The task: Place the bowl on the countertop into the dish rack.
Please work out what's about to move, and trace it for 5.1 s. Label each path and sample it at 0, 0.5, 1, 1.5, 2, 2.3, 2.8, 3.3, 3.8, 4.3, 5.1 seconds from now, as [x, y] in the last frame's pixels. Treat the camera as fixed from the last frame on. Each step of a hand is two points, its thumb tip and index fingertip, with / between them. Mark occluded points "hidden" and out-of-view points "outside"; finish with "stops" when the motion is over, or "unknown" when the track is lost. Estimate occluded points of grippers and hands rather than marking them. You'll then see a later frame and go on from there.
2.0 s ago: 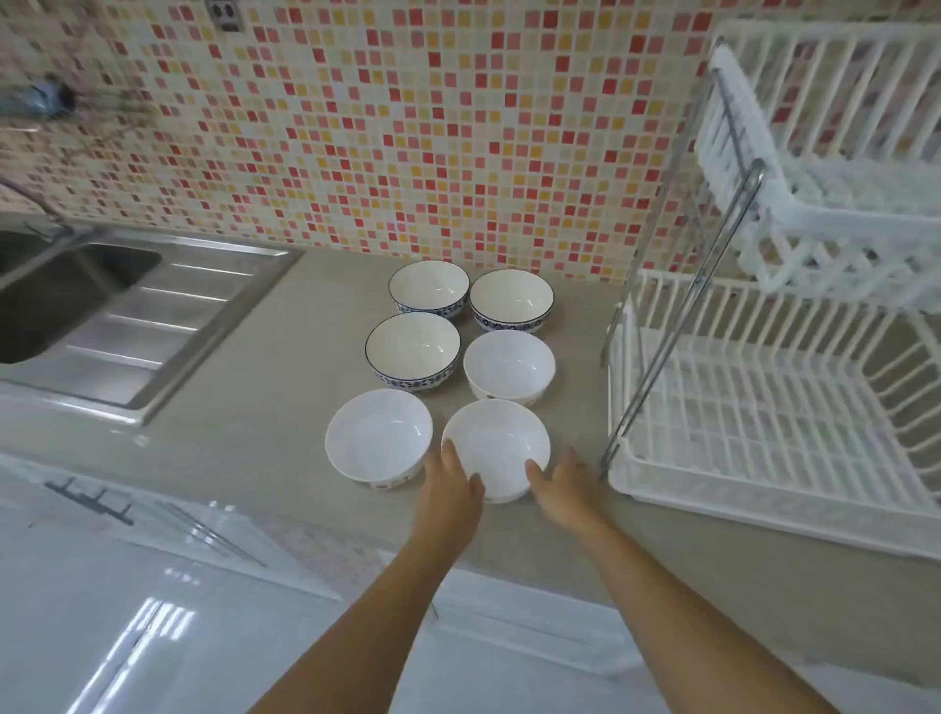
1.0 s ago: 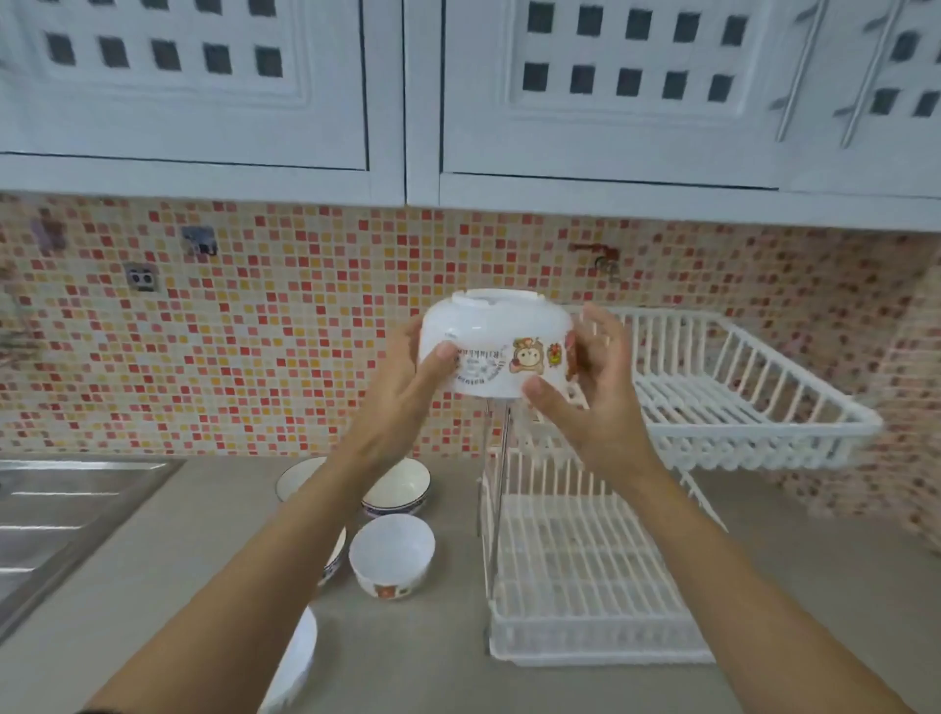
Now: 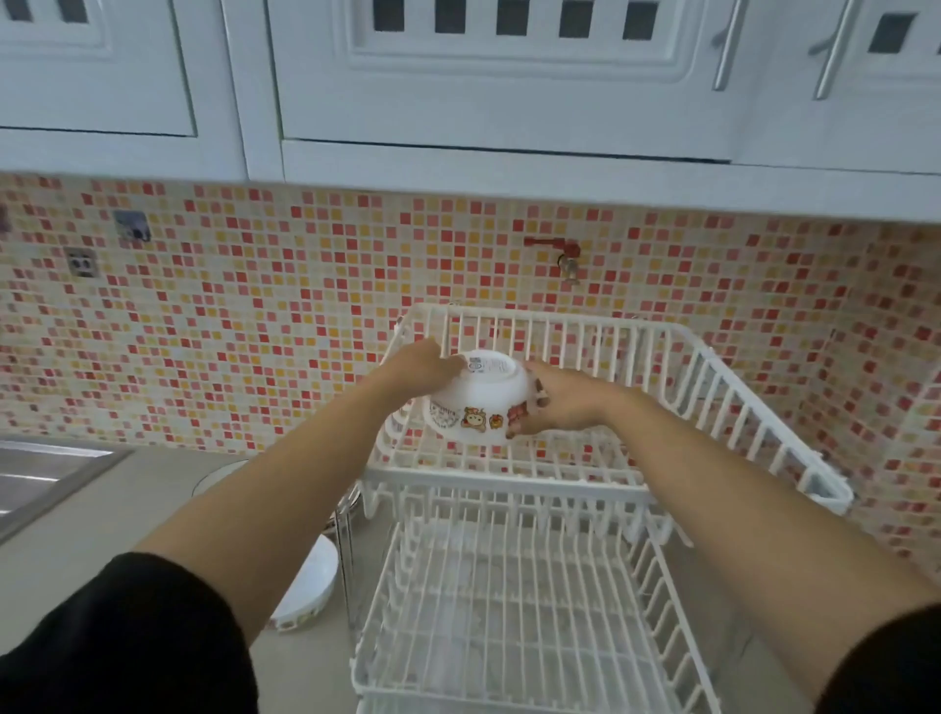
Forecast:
white bowl with small cartoon figures: [481, 396] [480, 395] [454, 413] stops
white bowl with bear print: [135, 685] [135, 685] [135, 685] [135, 685] [135, 692] [119, 638] [203, 354] [460, 304] [486, 367] [479, 381] [435, 379]
left hand: [463, 356]/[440, 356] [469, 359]/[443, 366] [365, 291]/[360, 274] [89, 513]/[89, 499] outside/[20, 688] outside/[32, 606] [89, 348]/[107, 326] [379, 251]/[427, 277] [464, 312]/[449, 330] [466, 330]/[446, 341] [195, 460]/[197, 475]
right hand: [504, 433]/[504, 371] [501, 427]/[518, 368] [421, 325]/[434, 290] [131, 493]/[185, 458] [138, 702]/[173, 686] [124, 634]/[153, 613] [161, 386]/[228, 348] [464, 325]/[513, 281] [495, 396]/[518, 340] [490, 407]/[507, 356] [270, 433]/[314, 413]

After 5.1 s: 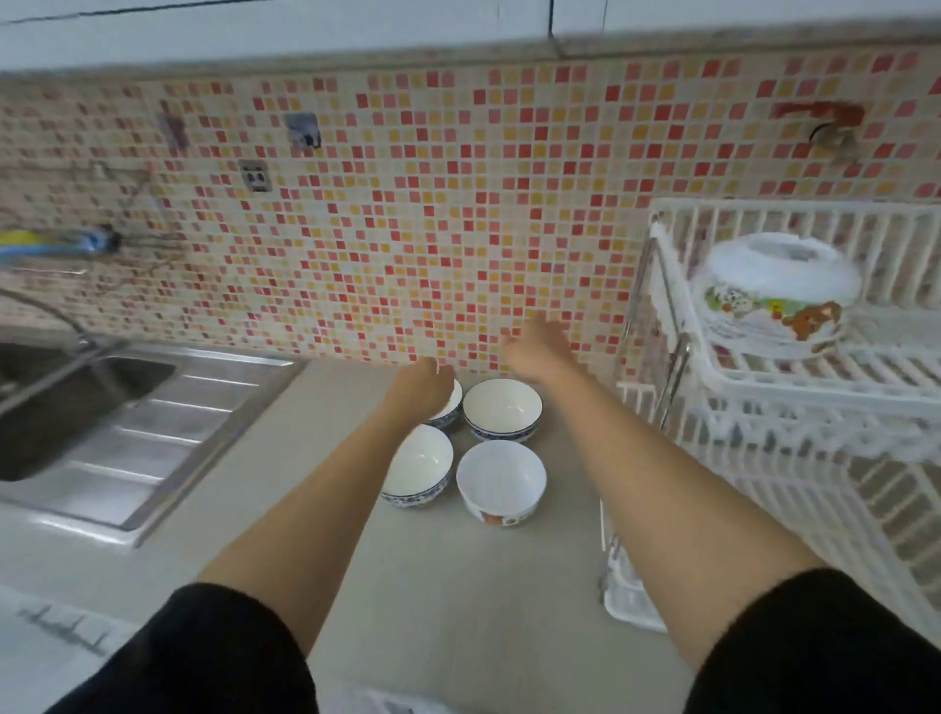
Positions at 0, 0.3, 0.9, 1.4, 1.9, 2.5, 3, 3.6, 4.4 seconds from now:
white bowl with bear print: [501, 481] [501, 485] [518, 499] [491, 320] [789, 173] [796, 300] [809, 303] stops
left hand: [448, 374]/[440, 388] [469, 485]/[455, 489] [455, 492]/[457, 479] [424, 322]/[427, 261] [735, 138]/[736, 118] [821, 235]/[787, 262] [819, 210]/[764, 189] [418, 315]/[405, 306] [367, 500]/[353, 471]
right hand: [510, 348]/[539, 328] [529, 462]/[559, 448] [525, 520]/[557, 488] [535, 287]/[545, 263] [890, 209]/[928, 77] [863, 376]/[884, 230] [908, 349]/[940, 206] [484, 314]/[509, 262] [436, 501]/[439, 485]

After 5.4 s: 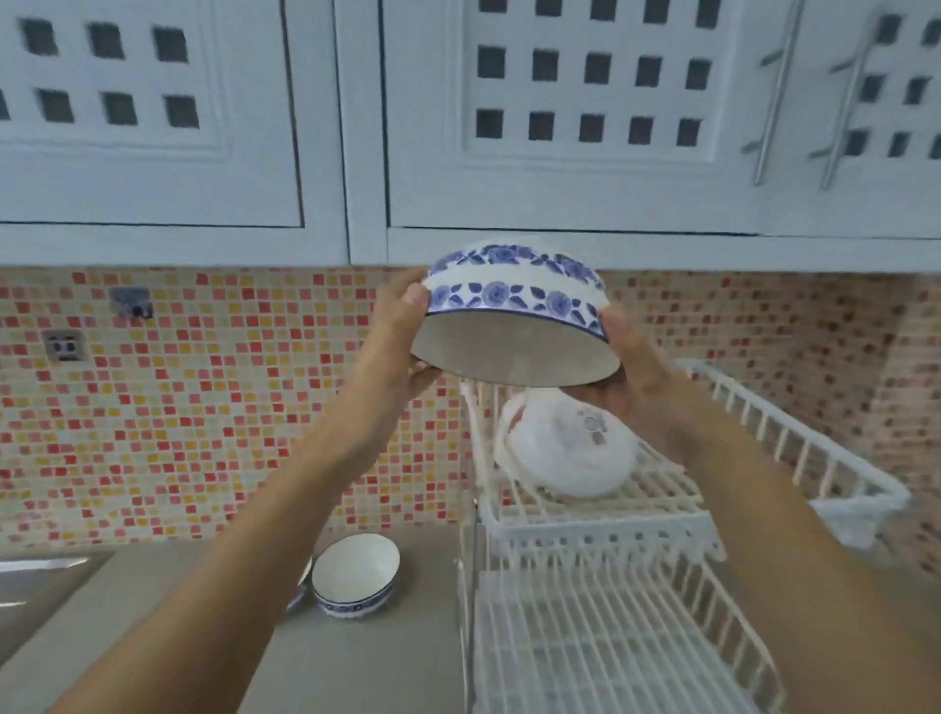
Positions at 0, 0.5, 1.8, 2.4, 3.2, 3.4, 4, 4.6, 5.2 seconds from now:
blue floral ceramic bowl: [515, 312] [782, 361] [706, 441] [698, 452] stops
ceramic bowl with blue patterned band: [354, 573] [354, 573] [354, 573] [354, 573] [354, 573] [354, 573] [370, 619] [328, 624] [300, 396]
left hand: [458, 287]/[479, 280] [768, 395]/[709, 324] [674, 424]/[658, 365] [452, 355]/[441, 354] [318, 577]/[311, 591] [321, 610]/[310, 617] [316, 593]/[320, 622] [244, 583]/[284, 591] [223, 376]/[241, 373]
right hand: [614, 314]/[567, 285] [827, 400]/[777, 296] [753, 440]/[700, 375] [499, 372]/[505, 350] [398, 563]/[420, 569] [383, 572]/[403, 591] [381, 654]/[379, 650] [355, 601]/[365, 597] [328, 396]/[357, 358]

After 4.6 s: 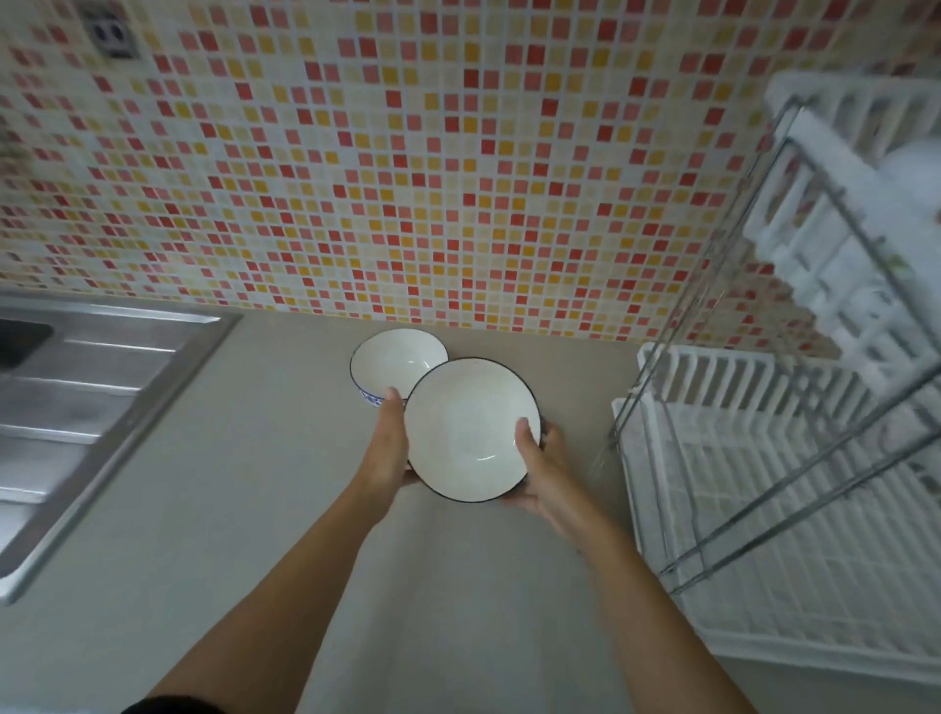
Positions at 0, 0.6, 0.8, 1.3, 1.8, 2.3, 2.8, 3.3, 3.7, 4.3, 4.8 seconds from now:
ceramic bowl with blue patterned band: [470, 428] outside hidden hidden outside outside outside stops
blue floral ceramic bowl: [394, 364] [394, 364] [394, 364] [394, 364] [394, 364] [394, 364] [394, 364] [394, 364] [394, 364] [398, 362] [402, 416]
left hand: [383, 381]/[424, 391] outside unknown

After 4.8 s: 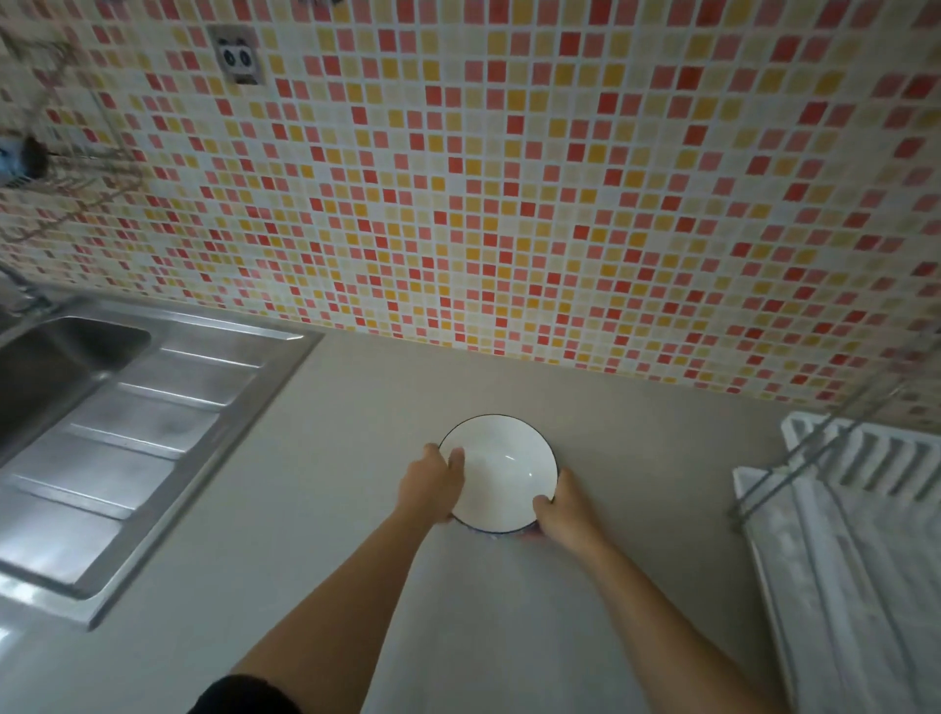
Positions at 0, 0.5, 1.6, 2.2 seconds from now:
blue floral ceramic bowl: [497, 473] [602, 307] hidden hidden
left hand: [457, 441]/[438, 451] [461, 243]/[483, 268] unknown
right hand: [545, 503]/[541, 478] [736, 244]/[724, 251] unknown

